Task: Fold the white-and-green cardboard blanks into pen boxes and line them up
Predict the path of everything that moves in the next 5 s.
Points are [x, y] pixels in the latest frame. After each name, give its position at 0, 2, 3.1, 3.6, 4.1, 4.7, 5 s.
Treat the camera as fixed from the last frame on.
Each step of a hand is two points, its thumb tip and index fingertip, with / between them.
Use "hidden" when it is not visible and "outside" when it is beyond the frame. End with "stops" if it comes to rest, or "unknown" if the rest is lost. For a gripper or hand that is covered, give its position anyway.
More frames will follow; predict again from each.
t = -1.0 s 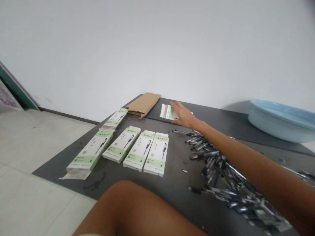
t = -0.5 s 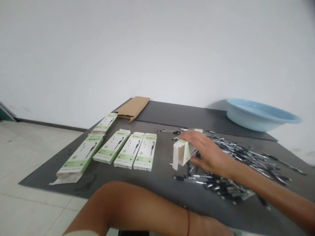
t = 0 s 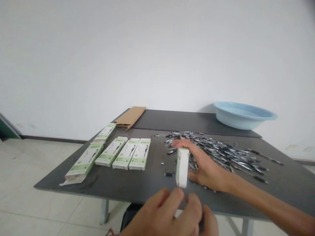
white-and-green cardboard pen box: [183, 167] [168, 195] [167, 209] [172, 205] [171, 206] [173, 209] [173, 210]
right hand: [183, 169]/[175, 148] [189, 220]/[185, 191] [199, 222]/[191, 218] [203, 219]/[195, 220] [204, 218]/[194, 217] [204, 219]/[194, 218] [205, 221]/[195, 219]

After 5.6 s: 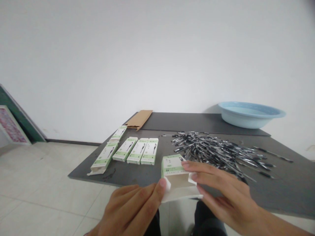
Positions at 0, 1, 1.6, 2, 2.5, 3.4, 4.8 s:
white-and-green cardboard pen box: [177, 175] [177, 175] [176, 180] [177, 179] [177, 178] [175, 176] [153, 127]
left hand: [153, 210]/[165, 186] [153, 212]/[165, 188] [151, 226]/[167, 196] [152, 223]/[166, 196] [154, 230]/[168, 197] [150, 230]/[162, 197] [151, 183]/[154, 189]
right hand: [201, 185]/[191, 180] [199, 185]/[191, 179] [201, 183]/[191, 178] [201, 184]/[190, 179] [199, 182]/[192, 168] [196, 180]/[188, 170] [155, 134]/[156, 138]

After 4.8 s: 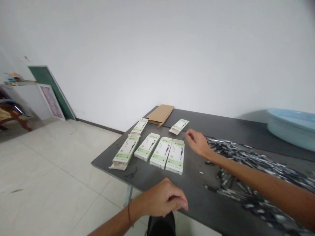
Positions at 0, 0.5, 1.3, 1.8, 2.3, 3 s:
white-and-green cardboard pen box: [179, 126] [179, 126] [179, 126] [179, 126] [179, 126] [183, 135]
left hand: [187, 205]/[189, 212] [187, 203]/[188, 211] [185, 202]/[188, 210] [186, 203]/[189, 208] [185, 204]/[188, 209] [177, 178]/[173, 157]
right hand: [186, 136]/[185, 140] [189, 178]/[196, 185] [188, 176]/[194, 186] [185, 138]/[183, 138] [175, 128]/[166, 127] [191, 138]/[168, 128]

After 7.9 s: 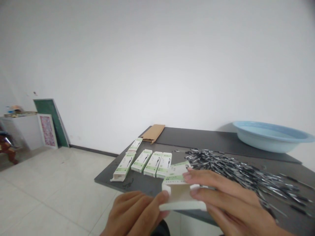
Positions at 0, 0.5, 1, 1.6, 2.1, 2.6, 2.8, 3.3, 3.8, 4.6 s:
white-and-green cardboard pen box: [180, 184] [181, 180] [180, 171] [181, 169] [186, 168] [189, 168] [188, 168] [181, 168] [177, 167] [174, 167]
right hand: [204, 197]/[191, 198] [204, 191]/[193, 188] [205, 197]/[188, 195] [206, 199]/[189, 200] [201, 207]/[185, 207] [199, 211]/[189, 201] [201, 211]/[199, 202] [199, 201]/[191, 175] [197, 198]/[187, 178] [186, 194]/[181, 168]

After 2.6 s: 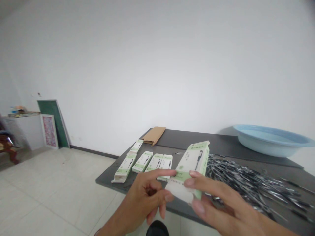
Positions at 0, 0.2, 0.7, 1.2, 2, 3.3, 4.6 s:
white-and-green cardboard pen box: [191, 168] [190, 168] [183, 168] [180, 167] [176, 167] [178, 173] [182, 198]
left hand: [174, 193]/[174, 172] [175, 194]/[175, 167] [175, 195]/[173, 167] [173, 198]/[172, 171] [176, 201]/[171, 170] [167, 205]/[172, 182] [161, 192]/[170, 182]
right hand: [200, 208]/[191, 198] [202, 208]/[201, 198] [200, 199]/[193, 174] [198, 196]/[189, 176] [188, 193]/[183, 168] [187, 181]/[178, 180] [191, 194]/[187, 185]

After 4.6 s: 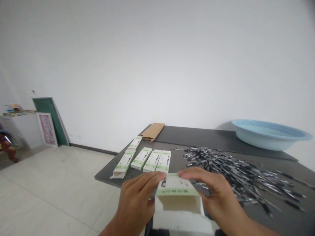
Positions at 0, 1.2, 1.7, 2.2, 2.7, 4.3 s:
white-and-green cardboard pen box: [177, 193] [178, 194] [177, 198] [176, 184] [172, 185] [178, 161]
left hand: [157, 187]/[165, 178] [158, 192]/[165, 179] [159, 189]/[164, 181] [159, 188]/[158, 183] [171, 199]/[167, 191] [155, 181]/[152, 192]
right hand: [186, 189]/[182, 180] [184, 189]/[180, 181] [183, 189]/[179, 182] [178, 192]/[176, 169] [171, 180]/[168, 167] [180, 156]/[180, 157]

